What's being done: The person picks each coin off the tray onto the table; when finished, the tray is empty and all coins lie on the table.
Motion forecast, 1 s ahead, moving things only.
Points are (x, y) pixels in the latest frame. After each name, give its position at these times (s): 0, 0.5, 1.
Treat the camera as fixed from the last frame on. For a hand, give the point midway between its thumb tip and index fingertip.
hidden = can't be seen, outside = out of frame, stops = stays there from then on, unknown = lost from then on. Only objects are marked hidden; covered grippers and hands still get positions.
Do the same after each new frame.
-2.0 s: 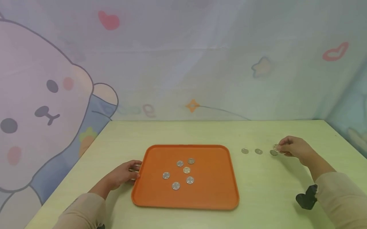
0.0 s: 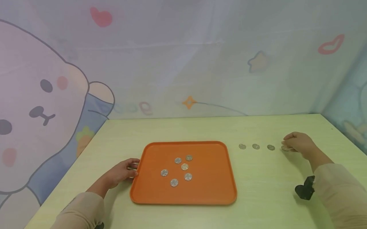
right hand: (274, 139) (260, 131) (238, 133)

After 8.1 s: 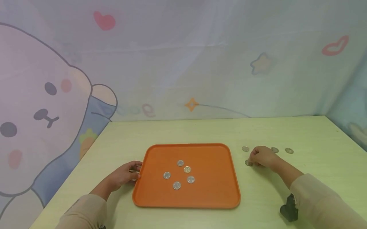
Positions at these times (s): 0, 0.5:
right hand: (245, 157) (229, 154)

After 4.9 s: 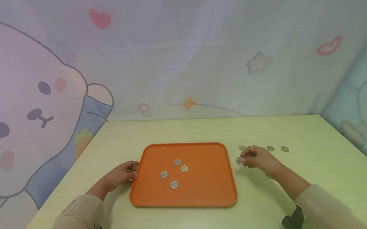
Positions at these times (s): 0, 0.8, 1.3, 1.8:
silver coin: (240, 162) (260, 159) stops
right hand: (236, 156) (255, 154) stops

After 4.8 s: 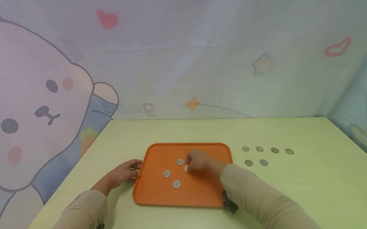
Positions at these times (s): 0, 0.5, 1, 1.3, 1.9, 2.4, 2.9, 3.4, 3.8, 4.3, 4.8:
pale gold coin: (188, 169) (187, 169) (188, 168) (193, 166) (214, 163) (240, 158) (267, 158) (278, 160) (281, 163) stops
right hand: (187, 164) (186, 164) (186, 162) (191, 161) (211, 158) (235, 154) (260, 154) (271, 156) (274, 158) (274, 159) (273, 156)

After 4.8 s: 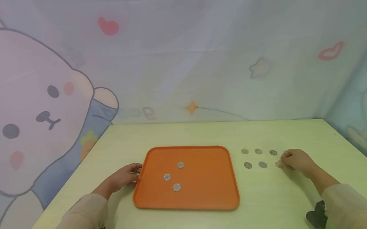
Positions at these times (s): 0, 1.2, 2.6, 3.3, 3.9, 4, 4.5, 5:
silver coin: (181, 165) (181, 165) (181, 165) (179, 166) (179, 166) (179, 166) (177, 165) (188, 165)
right hand: (272, 158) (218, 149) (182, 164) (179, 163) (179, 162) (179, 161) (178, 161) (188, 161)

